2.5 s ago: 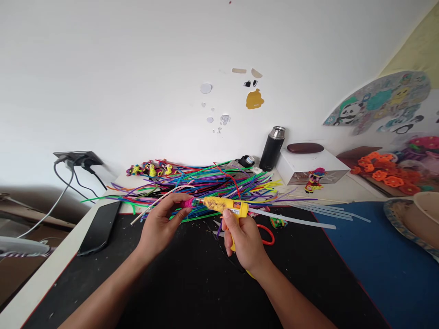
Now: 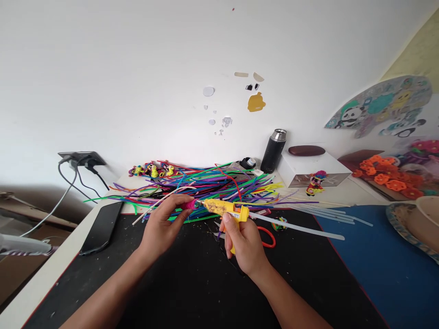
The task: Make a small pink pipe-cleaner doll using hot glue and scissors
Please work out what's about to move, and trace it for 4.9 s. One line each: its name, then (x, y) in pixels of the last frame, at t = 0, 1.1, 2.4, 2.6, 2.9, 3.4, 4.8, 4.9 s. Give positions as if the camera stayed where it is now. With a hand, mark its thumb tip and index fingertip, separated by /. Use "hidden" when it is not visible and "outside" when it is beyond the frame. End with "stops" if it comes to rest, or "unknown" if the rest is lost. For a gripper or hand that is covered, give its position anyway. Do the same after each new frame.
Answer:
yellow hot glue gun: (230, 210) (228, 213) (150, 295) (146, 328) stops
pink pipe-cleaner doll body: (191, 205) (190, 205) (167, 196) (173, 199) (183, 206) (198, 224) (208, 228) (207, 227)
green multicolored doll head: (279, 224) (279, 224) (279, 224) (279, 224) (279, 224) (277, 224) (245, 226) (245, 226)
left hand: (191, 208)/(193, 201) (189, 208)/(193, 202) (166, 195)/(163, 187) (173, 203)/(168, 194) (181, 213)/(181, 199) (198, 226)/(205, 220) (205, 225)/(209, 223) (208, 230)/(209, 221)
right hand: (225, 211)/(220, 234) (221, 214)/(215, 231) (172, 294)/(179, 264) (200, 250)/(204, 242) (287, 218)/(283, 218) (282, 219)/(281, 221) (251, 220)/(251, 218) (250, 220)/(250, 219)

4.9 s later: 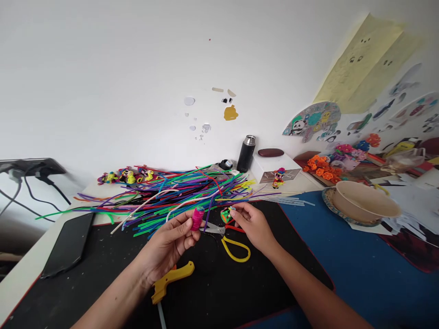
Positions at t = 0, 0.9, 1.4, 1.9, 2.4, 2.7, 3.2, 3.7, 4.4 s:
pink pipe-cleaner doll body: (196, 219) (200, 222) (202, 223) stops
green multicolored doll head: (227, 216) (220, 214) (214, 214) (213, 214) (210, 212) stops
left hand: (197, 221)/(197, 215) (205, 226)/(198, 219) (208, 230)/(198, 223) (207, 229)/(198, 224) (206, 229)/(196, 223) (207, 226)/(197, 225) (210, 231)/(200, 229) (209, 230)/(198, 228) (207, 229)/(198, 227)
right hand: (231, 211)/(231, 211) (226, 210)/(227, 207) (219, 210)/(222, 207) (217, 209)/(218, 206) (214, 208)/(216, 204) stops

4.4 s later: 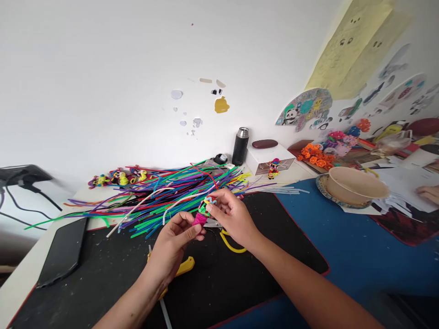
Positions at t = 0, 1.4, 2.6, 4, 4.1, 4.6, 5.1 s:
pink pipe-cleaner doll body: (200, 220) (199, 221) (200, 221) (184, 207) (183, 205) (187, 209) (184, 216)
green multicolored doll head: (204, 207) (204, 208) (206, 206) (181, 191) (179, 190) (183, 192) (176, 202)
left hand: (203, 224)/(194, 223) (204, 223)/(195, 222) (203, 224)/(197, 222) (188, 207)/(186, 204) (187, 205)/(185, 203) (168, 194)/(173, 188) (168, 197)/(171, 191)
right hand: (207, 206)/(210, 200) (207, 202)/(205, 197) (215, 192)/(202, 196) (192, 210)/(185, 217) (188, 207)/(182, 216) (189, 209)/(182, 223) (185, 216)/(180, 228)

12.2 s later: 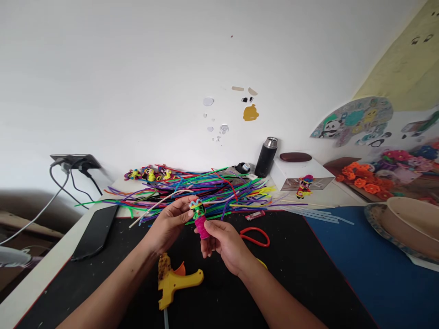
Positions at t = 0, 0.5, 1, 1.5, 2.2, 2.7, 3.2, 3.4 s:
right hand: (205, 218)/(195, 233) (207, 218)/(196, 232) (209, 215)/(199, 231) (210, 214)/(204, 234) (210, 213)/(202, 231) (210, 213)/(203, 233) (211, 213)/(201, 230) (211, 214)/(199, 229)

